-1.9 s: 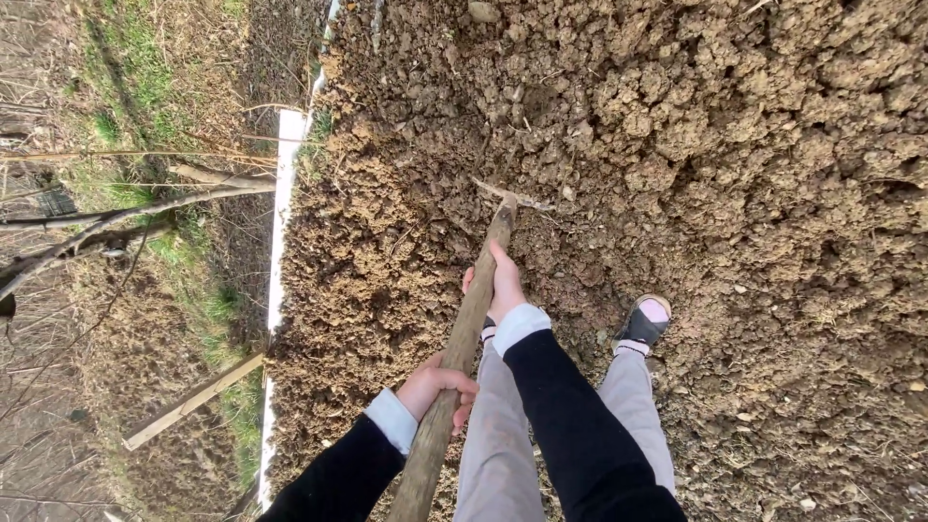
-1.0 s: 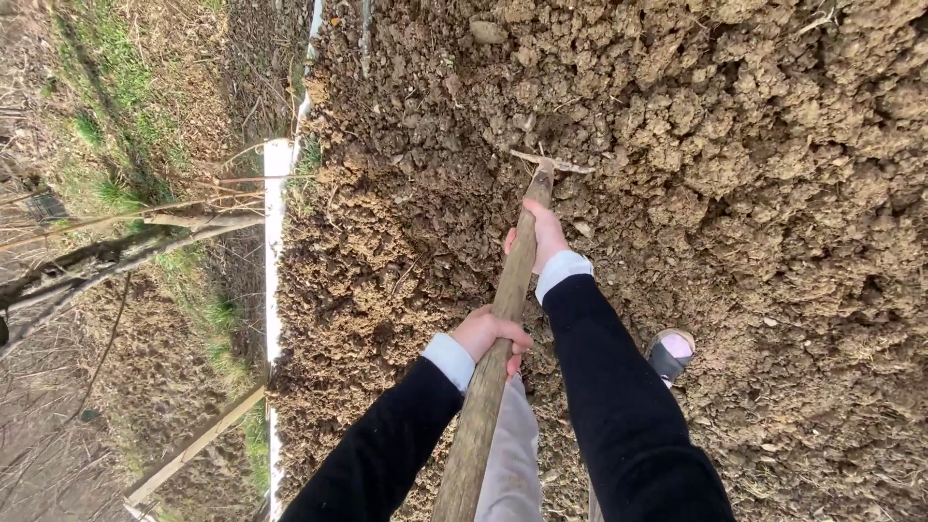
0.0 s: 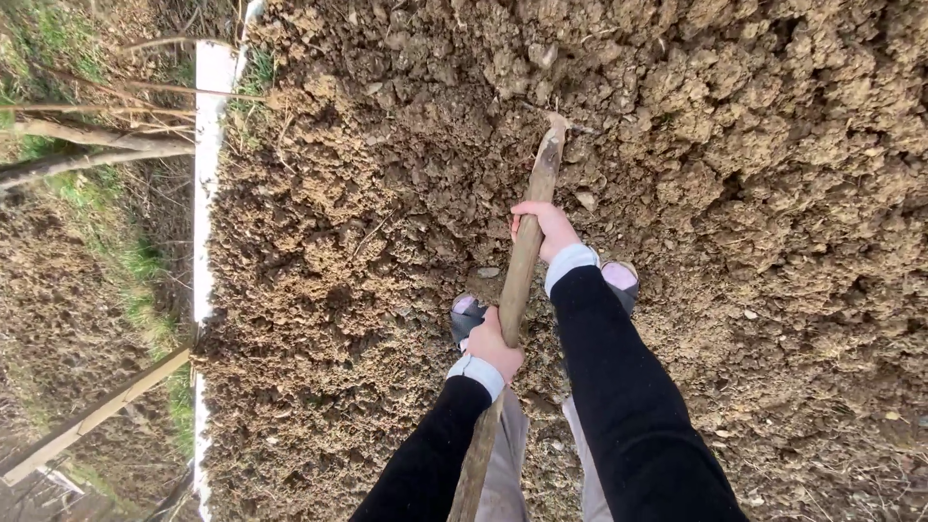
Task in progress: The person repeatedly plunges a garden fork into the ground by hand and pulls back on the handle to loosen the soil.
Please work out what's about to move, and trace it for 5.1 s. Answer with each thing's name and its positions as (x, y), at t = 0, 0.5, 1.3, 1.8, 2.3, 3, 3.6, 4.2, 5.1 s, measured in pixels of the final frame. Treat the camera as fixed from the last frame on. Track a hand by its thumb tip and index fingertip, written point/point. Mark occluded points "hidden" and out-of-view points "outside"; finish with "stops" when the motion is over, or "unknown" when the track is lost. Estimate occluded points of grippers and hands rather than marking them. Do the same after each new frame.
garden fork with wooden handle: (523, 261) (529, 273) (552, 330) (587, 348) (524, 345) (483, 463) (422, 467) (416, 393) (441, 301)
left hand: (515, 350)/(496, 316) (525, 361)/(502, 328) (560, 432)/(552, 402) (570, 500)/(585, 453) (522, 469)/(542, 451) outside outside (439, 502)/(425, 489) (456, 383)/(446, 354)
right hand: (509, 209)/(514, 217) (515, 233)/(522, 237) (534, 263)/(566, 252) (563, 307)/(638, 258) (514, 300)/(556, 257) (471, 397)/(486, 387) (408, 360)/(417, 387) (407, 297)/(426, 300) (430, 240)/(444, 238)

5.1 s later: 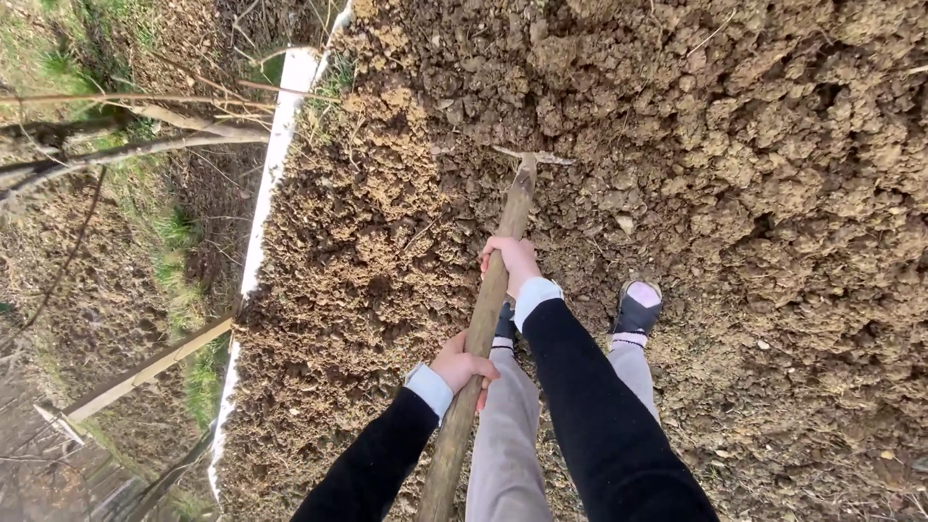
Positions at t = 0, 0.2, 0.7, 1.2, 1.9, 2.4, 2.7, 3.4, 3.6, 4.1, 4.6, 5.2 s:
garden fork with wooden handle: (489, 304) (500, 300) (516, 305) (539, 330) (569, 358) (545, 427) (526, 472) (576, 457) (584, 435) (576, 364) (564, 353) (556, 343)
left hand: (500, 377)/(491, 352) (512, 391)/(500, 366) (516, 375)/(500, 348) (539, 431)/(522, 391) (552, 477)/(561, 453) outside/(527, 521) outside outside outside/(584, 495) (608, 422)/(592, 395) (593, 415)/(573, 384) (548, 402)/(534, 368)
right hand: (482, 249)/(494, 249) (487, 264)/(496, 258) (503, 261)/(511, 260) (521, 297)/(532, 297) (560, 305)/(602, 293) (531, 380)/(556, 376) (515, 422)/(530, 433) (569, 376)/(577, 377) (572, 352)/(585, 359) (576, 285)/(574, 297) (566, 284)/(564, 296) (556, 282)/(562, 290)

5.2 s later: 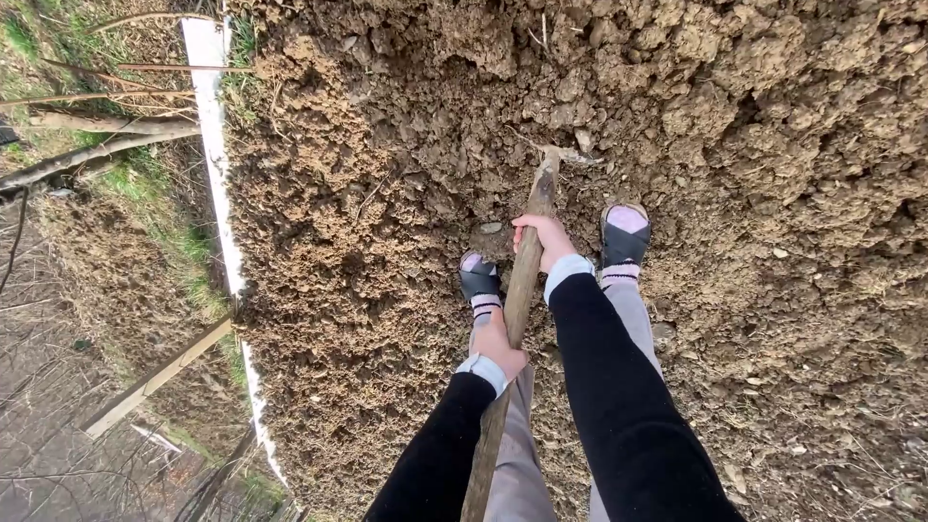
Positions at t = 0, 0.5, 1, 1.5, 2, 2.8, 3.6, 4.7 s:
garden fork with wooden handle: (521, 290) (527, 305) (536, 335) (510, 364) (521, 424) (601, 447) (590, 429) (593, 406)
left hand: (518, 355)/(501, 321) (537, 368)/(514, 334) (547, 426)/(536, 382) (492, 482)/(501, 453) (522, 505)/(510, 470) (637, 462)/(620, 456) (640, 442)/(622, 435) (645, 409)/(627, 417)
right hand: (511, 224)/(518, 231) (517, 242)/(524, 248) (535, 275)/(545, 281) (520, 296)/(556, 273) (536, 349)/(534, 362) (630, 372)/(618, 391) (618, 347)/(595, 345) (612, 321)/(603, 323)

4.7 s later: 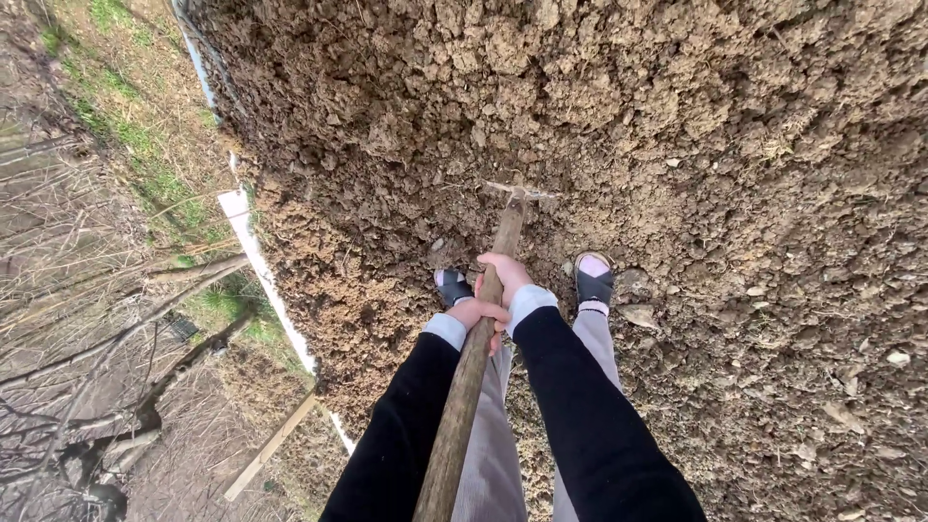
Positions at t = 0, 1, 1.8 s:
garden fork with wooden handle: (480, 331) (498, 296) (513, 288)
left hand: (511, 317)/(500, 328) (517, 330)/(508, 315) (514, 334)/(500, 301)
right hand: (473, 262)/(485, 270) (485, 270)/(487, 275) (494, 255)/(500, 258)

